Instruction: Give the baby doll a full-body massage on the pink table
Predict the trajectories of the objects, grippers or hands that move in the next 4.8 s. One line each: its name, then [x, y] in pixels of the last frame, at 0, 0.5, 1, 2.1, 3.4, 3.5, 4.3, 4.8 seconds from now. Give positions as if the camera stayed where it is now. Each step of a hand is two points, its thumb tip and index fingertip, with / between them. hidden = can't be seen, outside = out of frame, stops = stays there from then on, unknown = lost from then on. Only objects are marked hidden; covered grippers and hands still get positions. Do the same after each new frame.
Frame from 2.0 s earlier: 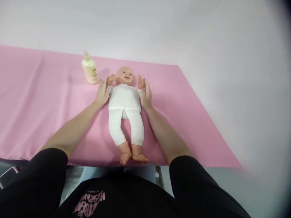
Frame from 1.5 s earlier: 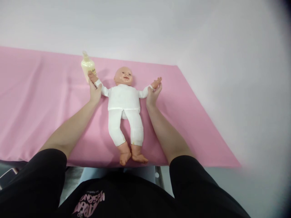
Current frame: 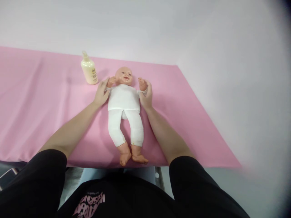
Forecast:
left hand: [112, 89]/[110, 79] [108, 86]/[101, 74] [107, 85]/[98, 73] [107, 85]/[92, 72] [105, 84]/[95, 73] [109, 87]/[102, 75] [111, 88]/[104, 77] [103, 83]/[97, 74]
right hand: [139, 90]/[142, 80] [141, 89]/[146, 79] [146, 87]/[157, 79] [145, 87]/[159, 78] [144, 87]/[156, 77] [140, 88]/[148, 77] [140, 89]/[147, 78] [147, 88]/[157, 78]

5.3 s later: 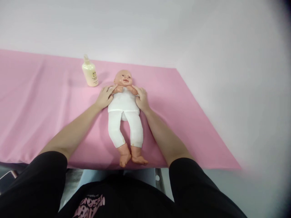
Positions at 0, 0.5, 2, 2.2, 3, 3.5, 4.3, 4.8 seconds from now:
right hand: [137, 95]/[132, 86] [149, 89]/[160, 82] [147, 89]/[152, 80] [138, 92]/[139, 83] [148, 87]/[153, 80] [138, 92]/[138, 84] [153, 88]/[156, 81] [139, 91]/[140, 83]

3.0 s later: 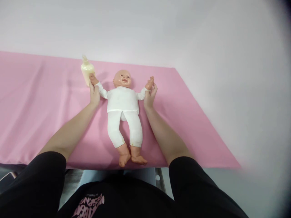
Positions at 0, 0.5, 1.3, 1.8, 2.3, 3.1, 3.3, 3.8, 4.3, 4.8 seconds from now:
left hand: [97, 83]/[92, 77] [107, 89]/[105, 79] [94, 82]/[92, 78] [110, 90]/[109, 81] [109, 89]/[107, 81] [110, 90]/[110, 82] [113, 93]/[115, 86] [100, 84]/[98, 78] [100, 84]/[100, 78] [111, 91]/[110, 83]
right hand: [147, 87]/[152, 80] [137, 92]/[137, 84] [152, 87]/[155, 81] [138, 91]/[139, 83] [139, 90]/[140, 83] [138, 91]/[141, 82] [134, 96]/[132, 87] [145, 89]/[151, 81] [144, 89]/[149, 80] [136, 93]/[138, 84]

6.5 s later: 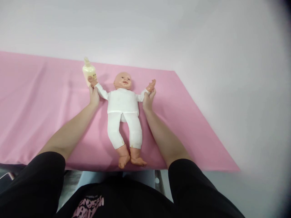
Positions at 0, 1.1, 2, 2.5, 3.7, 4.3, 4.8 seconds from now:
left hand: [95, 84]/[95, 81] [114, 95]/[114, 86] [110, 93]/[106, 87] [114, 96]/[109, 85] [115, 98]/[107, 82] [111, 93]/[106, 86] [116, 98]/[107, 81]
right hand: [146, 91]/[152, 84] [133, 96]/[133, 86] [137, 94]/[140, 88] [134, 96]/[143, 85] [134, 96]/[142, 85] [137, 93]/[140, 87] [134, 94]/[150, 82]

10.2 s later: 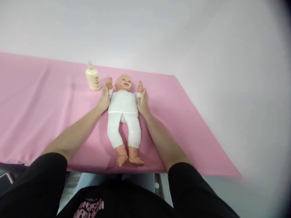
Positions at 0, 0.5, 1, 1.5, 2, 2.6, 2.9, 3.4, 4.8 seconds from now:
left hand: [112, 94]/[107, 83] [111, 93]/[109, 89] [110, 95]/[109, 88] [112, 95]/[106, 86] [117, 101]/[115, 94] [111, 95]/[109, 89] [110, 96]/[109, 90] [114, 96]/[104, 81] [111, 95]/[107, 89]
right hand: [138, 95]/[143, 85] [138, 97]/[142, 90] [137, 97]/[141, 90] [137, 98]/[145, 87] [132, 102]/[137, 88] [138, 97]/[140, 88] [138, 96]/[140, 90] [137, 97]/[147, 87] unknown

